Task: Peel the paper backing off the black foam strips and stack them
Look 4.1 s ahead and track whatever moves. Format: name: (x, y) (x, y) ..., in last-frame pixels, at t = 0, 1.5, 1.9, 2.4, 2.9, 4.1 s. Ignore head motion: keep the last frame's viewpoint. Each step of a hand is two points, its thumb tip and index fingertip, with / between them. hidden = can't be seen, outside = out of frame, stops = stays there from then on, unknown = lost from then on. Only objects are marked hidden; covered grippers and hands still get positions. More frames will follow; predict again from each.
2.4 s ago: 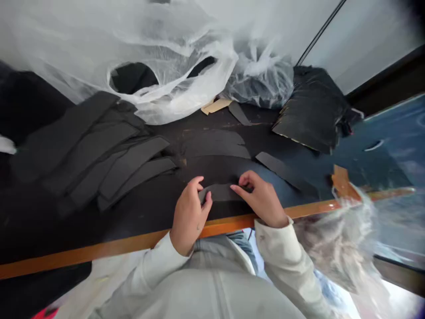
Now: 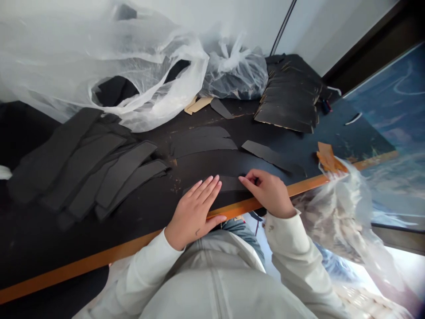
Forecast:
black foam strip: (226, 184) (148, 190) (137, 180) stops
black foam strip: (272, 157) (272, 157) (271, 158) (250, 172) (216, 175) (224, 161)
curved black base piece: hidden (204, 154) (207, 163) stops
left hand: (227, 217)/(223, 184) (115, 217)/(137, 194) (127, 183)/(119, 164) (198, 186)/(200, 180) (193, 179)/(190, 179) (152, 181)/(146, 194)
right hand: (240, 177)/(248, 185) (220, 164)/(214, 151) (244, 167)/(242, 153) (248, 160)/(244, 161) (221, 165)/(216, 170) (264, 149)/(258, 171)

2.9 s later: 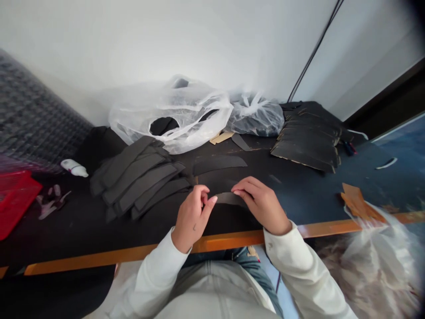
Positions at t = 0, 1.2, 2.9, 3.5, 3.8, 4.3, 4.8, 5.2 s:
black foam strip: (232, 198) (240, 186) (196, 188) (229, 206) (246, 197) (228, 214) (222, 201) (222, 200)
tan paper backing: hidden (204, 192) outside hidden hidden hidden hidden hidden
left hand: (212, 197)/(210, 197) (182, 192)/(175, 203) (199, 193)/(194, 195) (224, 210)/(220, 210) (230, 211)/(223, 192) (216, 225)/(208, 204) (209, 198)/(206, 193) (210, 198)/(207, 195)
right hand: (237, 189)/(232, 193) (276, 181)/(271, 200) outside (272, 216)/(275, 197) (267, 202)/(266, 201) (242, 206)/(245, 209) (232, 195)/(234, 196) (233, 194)/(235, 196)

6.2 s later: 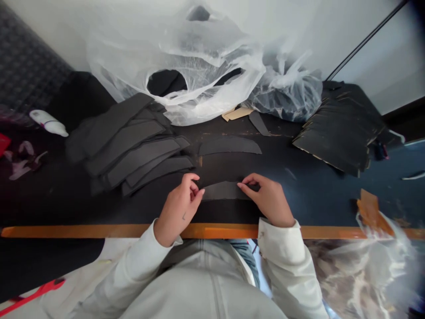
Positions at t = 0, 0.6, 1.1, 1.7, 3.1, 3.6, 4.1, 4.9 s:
black foam strip: (224, 191) (221, 190) (231, 194) (243, 191) (248, 195) (237, 204) (185, 186) (165, 179)
black foam strip: hidden hidden hidden hidden hidden hidden (323, 160) (285, 196)
left hand: (201, 190)/(200, 181) (200, 193)/(199, 188) (230, 235)/(239, 196) (229, 240)/(238, 196) (229, 238)/(240, 199) (226, 245)/(237, 210) (150, 204)/(180, 197) (229, 187)/(231, 157)
right hand: (240, 183)/(243, 186) (238, 183)/(242, 186) (241, 183)/(244, 185) (260, 186)/(265, 193) (253, 216)/(274, 186) (248, 211)/(242, 195) (303, 159)/(308, 148) (269, 214)/(275, 185)

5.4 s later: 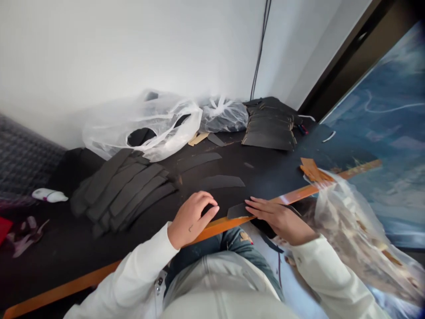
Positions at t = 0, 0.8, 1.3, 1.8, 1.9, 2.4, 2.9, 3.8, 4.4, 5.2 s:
black foam strip: (256, 213) (228, 181) (221, 183) (220, 188) (220, 190) (228, 185) (217, 197) (186, 241) (169, 277) (174, 223)
tan paper backing: hidden hidden hidden (205, 207) (206, 201) (196, 192) (222, 183) (207, 225) (205, 237) (228, 220)
left hand: (219, 208)/(219, 207) (206, 197)/(208, 206) (211, 199)/(210, 208) (207, 196)/(206, 208) (204, 193)/(205, 206) (176, 192)/(172, 201) (217, 204)/(206, 186) (182, 230)/(180, 236) (159, 264)/(158, 269) (177, 221)/(166, 218)
right hand: (264, 213)/(243, 209) (205, 214)/(218, 210) (203, 212)/(216, 210) (206, 203)/(214, 210) (212, 198)/(217, 207) (256, 179)/(248, 187) (221, 203)/(222, 210) (206, 216)/(209, 221) (202, 222)/(208, 228) (237, 202)/(238, 206)

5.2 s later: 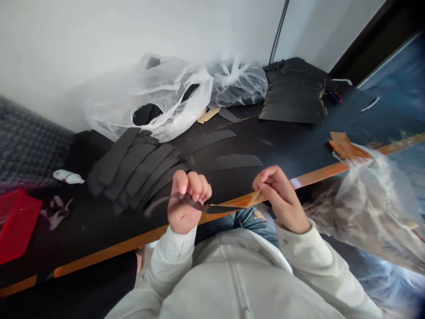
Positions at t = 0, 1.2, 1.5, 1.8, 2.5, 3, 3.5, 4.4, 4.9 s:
black foam strip: (193, 204) (183, 199) (180, 172) (202, 160) (233, 162) (228, 158) (225, 161) stops
tan paper backing: (249, 200) (243, 196) (421, 180) hidden hidden hidden hidden hidden hidden
left hand: (199, 202)/(184, 198) (165, 192)/(161, 196) (178, 194)/(174, 186) (195, 193)/(197, 178) (217, 177)/(216, 174) (209, 160)/(203, 151) (209, 161)/(204, 151) (209, 162)/(207, 156) (209, 162)/(207, 156)
right hand: (260, 181)/(261, 186) (260, 183)/(257, 187) outside (390, 174)/(397, 186) (244, 165)/(248, 159) (242, 153)/(249, 152) (239, 158)/(247, 156) stops

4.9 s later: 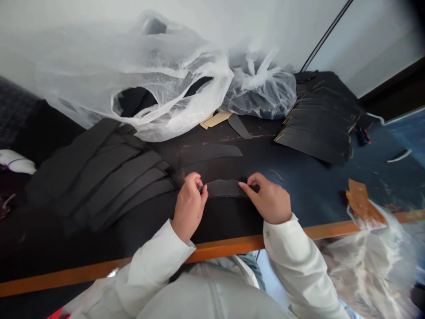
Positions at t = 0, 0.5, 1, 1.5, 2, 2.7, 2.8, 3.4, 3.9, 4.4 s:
black foam strip: (224, 189) (221, 194) (219, 195) (220, 204) (241, 206) (246, 207) (246, 207) (246, 204) (229, 208) (225, 244)
left hand: (203, 187)/(203, 180) (196, 191)/(192, 183) (195, 193)/(194, 185) (205, 200)/(217, 206) (230, 238)/(242, 207) (232, 240)/(245, 208) (232, 240)/(245, 208) (231, 239)/(246, 211) (196, 218)/(208, 206) (198, 287)/(213, 272)
right hand: (242, 183)/(249, 186) (241, 187)/(249, 189) (241, 189)/(249, 191) (239, 193)/(247, 193) (255, 185)/(265, 176) (256, 192)/(261, 200) (257, 192)/(261, 199) (283, 201)/(288, 186) (240, 221)/(242, 196) (240, 196)/(232, 177)

